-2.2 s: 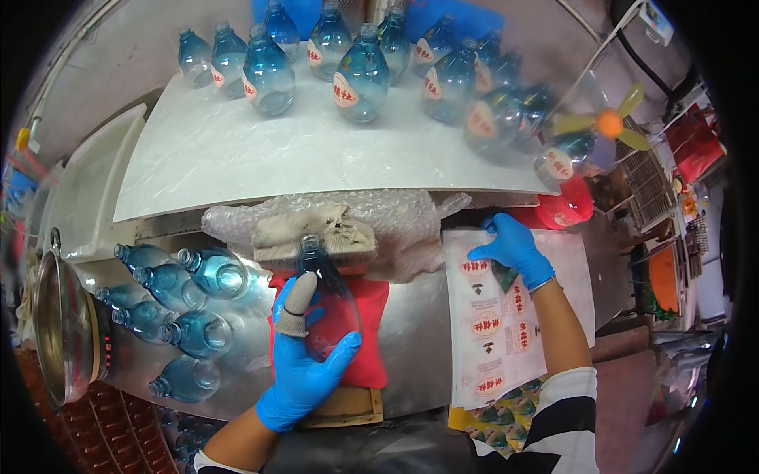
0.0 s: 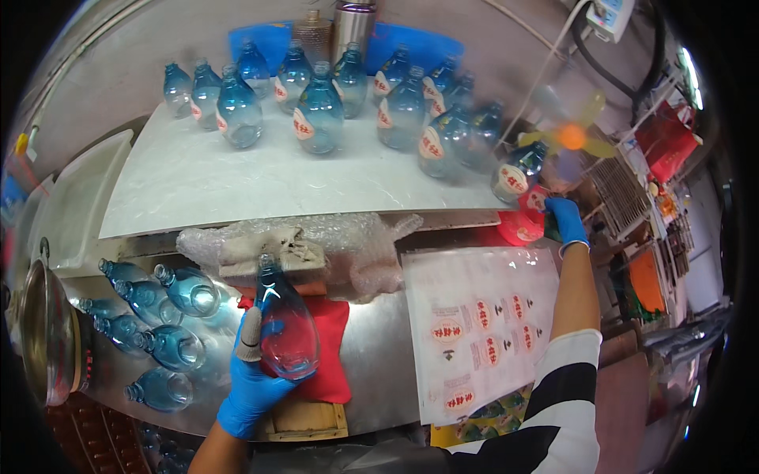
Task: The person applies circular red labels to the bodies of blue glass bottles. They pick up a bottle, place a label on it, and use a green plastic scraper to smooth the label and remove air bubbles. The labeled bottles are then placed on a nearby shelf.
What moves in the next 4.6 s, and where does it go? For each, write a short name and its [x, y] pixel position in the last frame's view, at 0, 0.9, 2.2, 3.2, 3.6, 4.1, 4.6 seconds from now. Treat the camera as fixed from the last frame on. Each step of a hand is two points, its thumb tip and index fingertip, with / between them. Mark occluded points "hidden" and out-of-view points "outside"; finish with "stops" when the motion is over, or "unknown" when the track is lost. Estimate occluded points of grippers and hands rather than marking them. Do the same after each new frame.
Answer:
round red and white label: [536, 201] [413, 316] [290, 331] [289, 326] [287, 321] [289, 322] [288, 327]
green plastic scraper: [553, 228] [455, 314] [332, 406] [342, 400] [346, 396] [351, 392] [325, 376]
left hand: [309, 374]/[255, 308] [310, 384]/[259, 294] [280, 327]/[281, 291] [259, 319]/[274, 293] [261, 322]/[269, 289] [277, 356]/[263, 296] [285, 366]/[260, 296]
right hand: [547, 203]/[544, 205] [444, 311]/[441, 304] [301, 356]/[328, 347] [307, 351]/[324, 343] [309, 348]/[323, 343] [328, 333]/[332, 337] [334, 360]/[342, 350]

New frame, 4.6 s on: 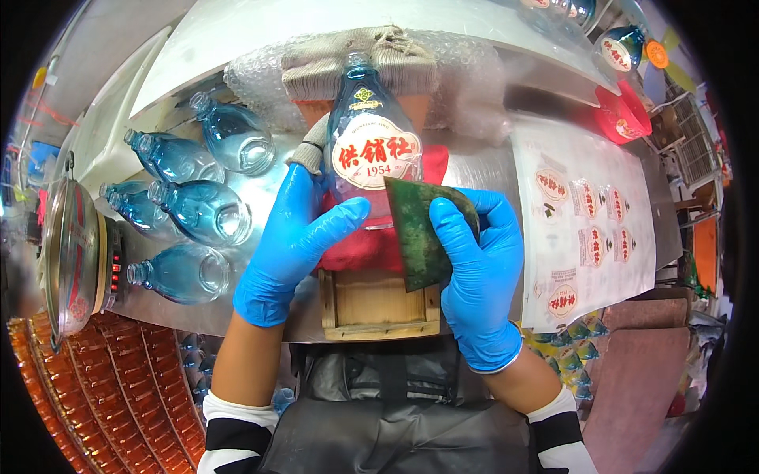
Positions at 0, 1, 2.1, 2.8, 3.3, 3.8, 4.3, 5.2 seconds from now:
round red and white label: [376, 153] [396, 155] [370, 165] [374, 172] [374, 180] stops
green plastic scraper: [425, 231] [422, 249] [450, 195] [458, 212] [461, 214] [445, 174] [437, 179] [455, 228]
left hand: [369, 207]/[334, 121] [387, 228]/[329, 143] [381, 233]/[334, 147] [342, 117]/[366, 120] [338, 99]/[369, 104] [369, 136]/[366, 119] [353, 130]/[368, 113] [374, 104]/[374, 123]
right hand: [443, 202]/[451, 192] [430, 292]/[401, 259] [471, 231]/[448, 231] [400, 137]/[425, 158] [394, 143]/[422, 163] [381, 104]/[395, 143] [378, 96]/[403, 146] [399, 163]/[423, 166]

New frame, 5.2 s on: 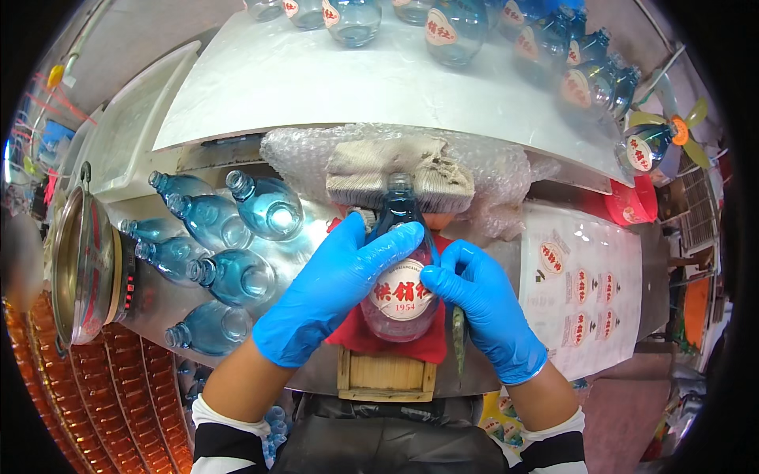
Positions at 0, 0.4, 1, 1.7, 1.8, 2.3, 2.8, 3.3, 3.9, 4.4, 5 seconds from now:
round red and white label: [402, 290] [402, 290] [404, 290] [401, 289] [401, 289] [402, 290] [406, 291] [407, 291] [405, 285] [406, 280] [406, 275]
green plastic scraper: [458, 338] [455, 345] [453, 322] [457, 330] [455, 331] [477, 303] [452, 289] [468, 311] [457, 343] [467, 331] [469, 333]
left hand: [410, 225]/[405, 231] [388, 286]/[382, 225] [392, 223]/[400, 211] [388, 209]/[400, 211] [399, 218]/[404, 215] [389, 230]/[403, 208] [395, 257]/[395, 215] [402, 229]/[410, 222] [385, 283]/[381, 229] unknown
right hand: [422, 278]/[442, 277] [423, 294]/[442, 289] [416, 256]/[447, 269] [413, 263]/[446, 272] [413, 269]/[446, 274] [436, 227]/[436, 252] [410, 206]/[403, 238] [424, 246]/[440, 266] [420, 290]/[446, 276] [432, 266]/[439, 273] [436, 270]/[440, 273]

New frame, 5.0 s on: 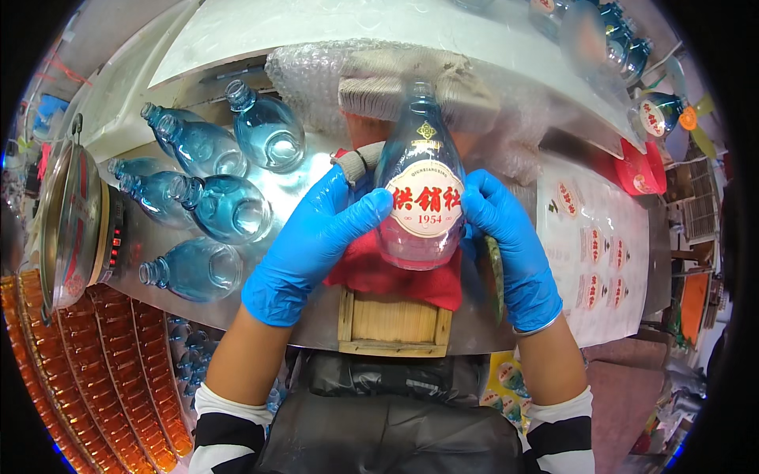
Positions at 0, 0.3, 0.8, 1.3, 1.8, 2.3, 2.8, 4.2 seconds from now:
round red and white label: [425, 199] [429, 198] [430, 207] [427, 217] [434, 217] [428, 219] [423, 219] [439, 213]
green plastic scraper: [495, 270] [523, 228] [497, 227] [482, 208] [519, 111] [513, 234] [503, 238] [484, 57]
left hand: [393, 193]/[394, 152] [400, 195]/[399, 148] [396, 195]/[397, 148] [412, 122]/[416, 132] [427, 158]/[414, 147] [413, 154]/[415, 147] [408, 150]/[412, 148] [437, 275]/[361, 145]
right hand: [460, 193]/[461, 202] [541, 162]/[510, 184] [517, 194]/[517, 198] [470, 231]/[488, 175] [531, 82]/[523, 93] [452, 163]/[467, 181] [445, 157]/[461, 180] [480, 71]/[480, 47]

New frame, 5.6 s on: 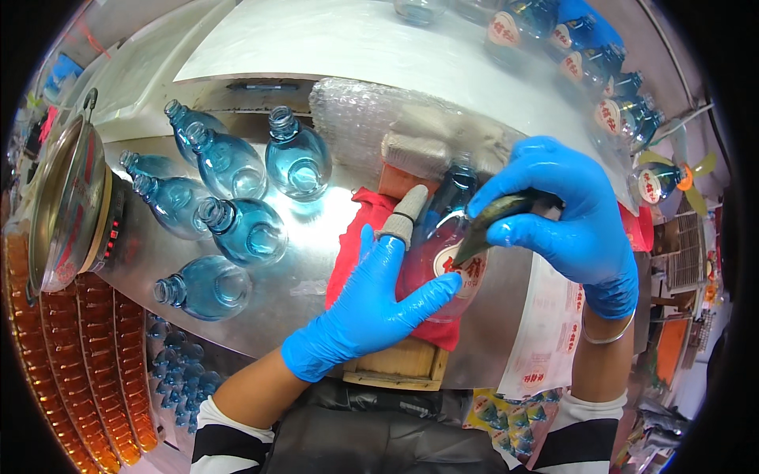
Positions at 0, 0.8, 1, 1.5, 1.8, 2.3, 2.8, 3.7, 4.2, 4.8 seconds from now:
blue glass bottle: [441, 249] [446, 245] [443, 246] [423, 240] [423, 241] [419, 241] [420, 238] [424, 232] [433, 238] [445, 240]
round red and white label: [459, 265] [460, 261] [456, 261] [414, 252] [412, 258] [411, 257] [410, 251] [423, 235] [433, 251] [454, 251]
green plastic scraper: [492, 223] [527, 270] [431, 341] [487, 291] [504, 287] [501, 274] [482, 309] [485, 288] [526, 190] [451, 344]
left hand: [454, 283]/[416, 194] [446, 324]/[417, 217] [444, 316]/[424, 225] [414, 313]/[403, 237] [407, 312]/[408, 240] [410, 311]/[438, 238] [433, 309]/[443, 233] [439, 306]/[418, 218] [421, 302]/[414, 220] [441, 308]/[370, 198]
right hand: [492, 240]/[487, 204] [510, 275]/[516, 249] [459, 350]/[441, 345] [502, 280]/[515, 265] [519, 260]/[528, 264] [518, 248]/[523, 252] [506, 287]/[511, 294] [504, 274]/[511, 259] [523, 185]/[527, 167] [454, 368]/[441, 373]

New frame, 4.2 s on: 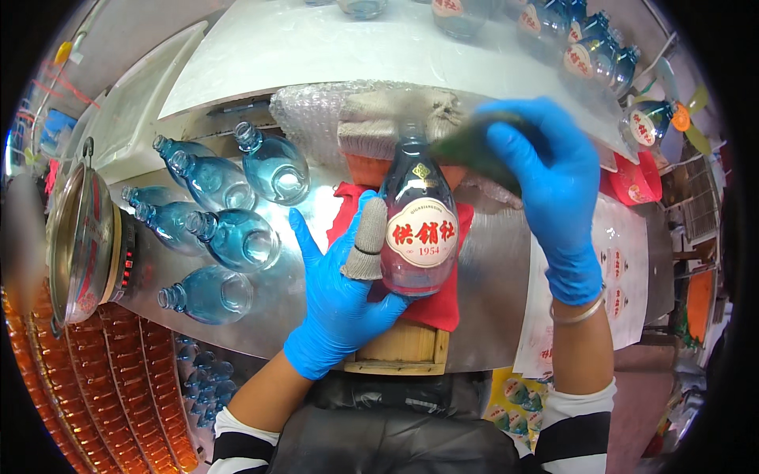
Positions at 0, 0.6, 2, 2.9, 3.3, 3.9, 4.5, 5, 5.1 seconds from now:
blue glass bottle: [419, 219] [430, 218] [392, 209] [444, 290] [562, 384] [566, 77] [534, 56] stops
round red and white label: [422, 232] [442, 229] [385, 206] [434, 320] [533, 413] [547, 85] [521, 57] stops
green plastic scraper: [486, 148] [438, 321] [470, 237] [575, 291] [608, 202] [619, 116] [648, 132] [627, 318] [623, 325]
blue glass bottle: [209, 295] [209, 295] [209, 295] [209, 295] [209, 295] [209, 295] [216, 298] [405, 209] [397, 213]
left hand: [412, 284]/[383, 201] [430, 287]/[337, 187] [418, 293]/[341, 185] [432, 359]/[424, 240] [494, 384]/[518, 261] [394, 348]/[384, 276] [251, 297]/[195, 280] [415, 199]/[393, 173] [397, 182]/[385, 167]
right hand: [482, 144]/[482, 124] [448, 348]/[427, 352] [500, 262]/[490, 250] [535, 205]/[506, 186] [617, 400]/[625, 374] [594, 44]/[599, 47] [658, 69]/[642, 73] [663, 291]/[636, 305] [654, 292]/[631, 306]

